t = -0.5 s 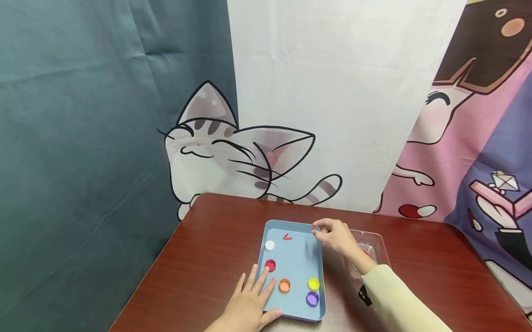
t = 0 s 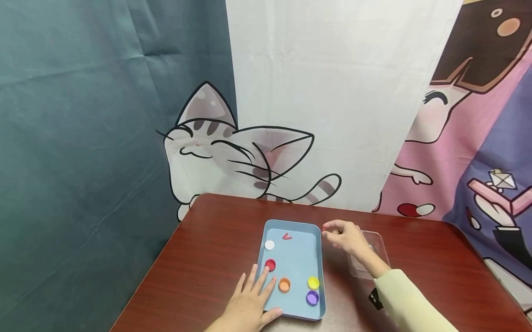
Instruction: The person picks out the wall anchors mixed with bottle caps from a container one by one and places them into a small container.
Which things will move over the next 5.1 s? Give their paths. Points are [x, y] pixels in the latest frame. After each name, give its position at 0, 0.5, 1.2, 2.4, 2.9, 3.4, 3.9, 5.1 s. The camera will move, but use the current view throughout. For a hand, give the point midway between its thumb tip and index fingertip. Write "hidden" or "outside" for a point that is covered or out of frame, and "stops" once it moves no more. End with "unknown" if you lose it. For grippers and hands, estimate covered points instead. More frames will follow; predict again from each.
red wall anchor: [324, 229] [344, 227] [365, 232] [360, 246] stops
right hand: [324, 233] [342, 230] [363, 235] [351, 229] [334, 228] [318, 227] [303, 228] [289, 244]

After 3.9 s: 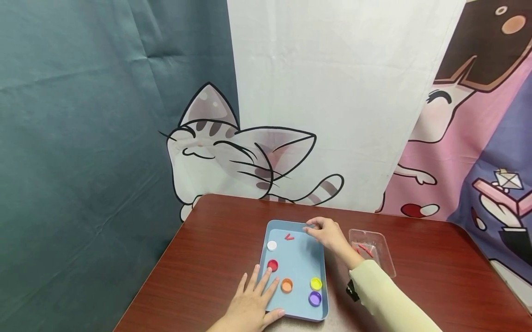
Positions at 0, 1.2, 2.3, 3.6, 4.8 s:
red wall anchor: [290, 239] [290, 239] [288, 238] [290, 239] [304, 236]
right hand: [305, 228] [292, 244] [287, 243] [290, 243] [303, 240]

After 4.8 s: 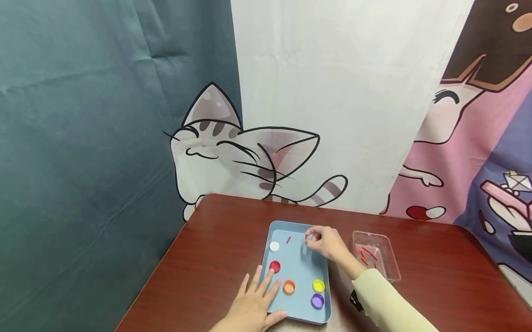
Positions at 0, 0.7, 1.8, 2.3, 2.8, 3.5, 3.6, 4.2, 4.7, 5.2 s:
red wall anchor: [307, 237] [328, 236] [364, 241] [368, 246] hidden hidden hidden hidden hidden [363, 253]
right hand: [306, 241] [327, 240] [367, 246] [371, 250] [361, 244] [330, 236] [328, 236] [311, 235] [301, 236] [293, 240]

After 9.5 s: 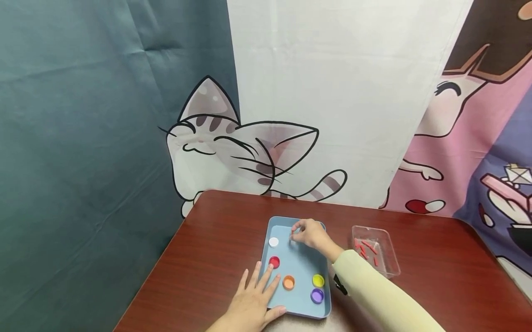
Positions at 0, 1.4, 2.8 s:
red wall anchor: [293, 233] [337, 233] [386, 241]
right hand: [292, 237] [336, 235] [385, 245]

